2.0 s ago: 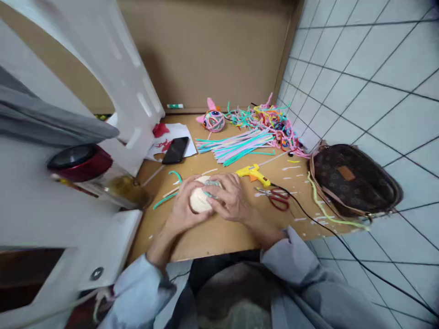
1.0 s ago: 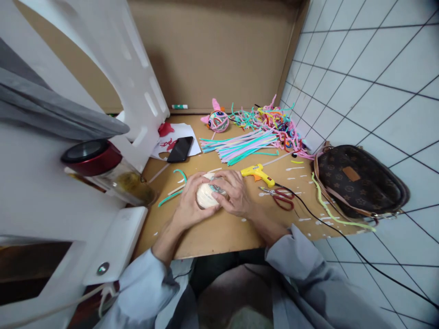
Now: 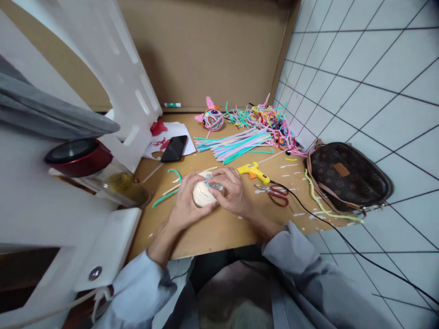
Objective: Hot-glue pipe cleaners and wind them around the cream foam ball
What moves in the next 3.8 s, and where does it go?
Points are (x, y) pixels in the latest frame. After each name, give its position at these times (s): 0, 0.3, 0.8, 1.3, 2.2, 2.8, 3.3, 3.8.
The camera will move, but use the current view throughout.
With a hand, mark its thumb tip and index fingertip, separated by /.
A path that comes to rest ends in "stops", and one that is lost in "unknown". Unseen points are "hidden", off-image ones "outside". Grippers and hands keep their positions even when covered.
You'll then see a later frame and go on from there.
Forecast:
tangled bunch of colorful pipe cleaners: (269, 122) (269, 122) (269, 122) (269, 122) (269, 122) (256, 111) (266, 91) (268, 113)
right hand: (210, 188)/(208, 185) (203, 181)/(203, 185) (205, 185)/(203, 186) (205, 187)/(203, 186) (262, 106)/(264, 105) (253, 123)/(267, 113) (274, 99)/(274, 100) unknown

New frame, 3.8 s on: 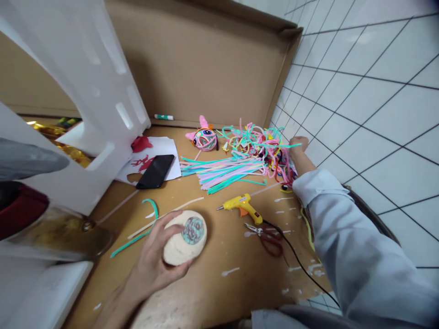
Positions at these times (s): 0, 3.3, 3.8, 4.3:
tangled bunch of colorful pipe cleaners: (264, 149) hidden (275, 156) (270, 165)

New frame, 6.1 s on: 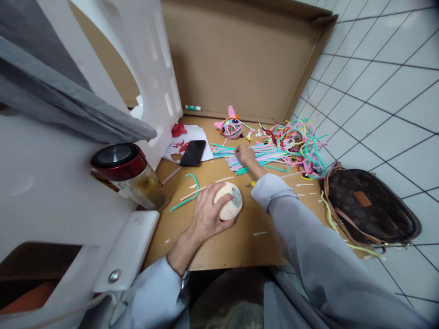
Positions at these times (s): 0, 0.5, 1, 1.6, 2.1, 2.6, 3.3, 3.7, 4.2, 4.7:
pink pipe cleaner: hidden hidden hidden (296, 58) (300, 142) (347, 187) (304, 223) (320, 319) (271, 240) (262, 225)
left hand: (232, 212)/(232, 198) (232, 212)/(232, 198) (233, 212)/(233, 198) (232, 211)/(231, 196) (230, 211)/(226, 193) stops
right hand: (238, 154)/(235, 152) (236, 154)/(232, 154) (234, 149)/(232, 151) (289, 53)/(283, 48) (328, 118)/(348, 103) (297, 142)/(297, 143) (238, 200)/(233, 199) (280, 233)/(272, 225) (278, 196)/(279, 195) (282, 193)/(286, 193)

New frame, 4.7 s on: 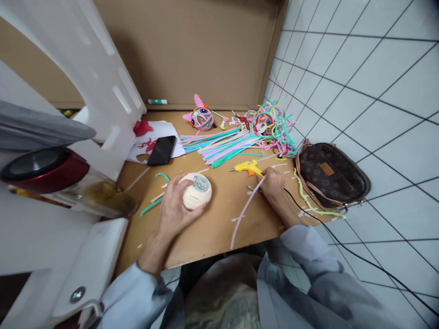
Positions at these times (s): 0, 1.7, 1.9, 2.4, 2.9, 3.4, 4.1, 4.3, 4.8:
pink pipe cleaner: hidden hidden hidden hidden hidden (193, 148) (203, 107) (207, 91) (267, 172)

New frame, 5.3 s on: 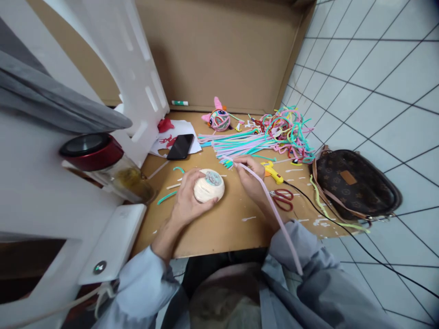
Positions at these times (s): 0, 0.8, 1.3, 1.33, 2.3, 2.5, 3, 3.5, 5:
pink pipe cleaner: (274, 207) (272, 210) (252, 219) (250, 221) (244, 217) stops
yellow hot glue gun: (270, 170) (270, 170) (270, 170) (270, 170) (270, 170) (267, 168) (266, 158) (252, 164) (245, 167)
right hand: (236, 166)/(234, 166) (238, 172)/(236, 176) (233, 176)/(227, 178) (233, 176)/(227, 179) (264, 170)/(273, 169) (263, 172)/(271, 169) (260, 166)/(266, 161) (242, 173)/(248, 169) (242, 176)/(246, 172)

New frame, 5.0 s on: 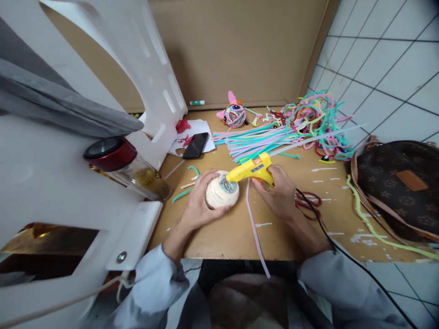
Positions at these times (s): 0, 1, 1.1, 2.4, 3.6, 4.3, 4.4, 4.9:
cream foam ball: (222, 190) (222, 190) (222, 190) (221, 189) (181, 171) (202, 179) (203, 180) (220, 187)
pink pipe cleaner: (254, 227) (254, 227) (254, 227) (254, 227) (236, 215) (241, 253) stops
yellow hot glue gun: (253, 167) (255, 169) (256, 169) (276, 164) (289, 181) stops
cream pipe cleaner: (189, 186) (189, 186) (189, 186) (189, 186) (189, 186) (238, 135) (245, 128) (313, 177)
right hand: (255, 177)/(260, 172) (254, 177)/(260, 171) (254, 177)/(260, 172) (275, 169)/(281, 164) (253, 178)/(241, 177) (237, 162)/(233, 163) (247, 151)/(243, 151) (255, 161)/(258, 161)

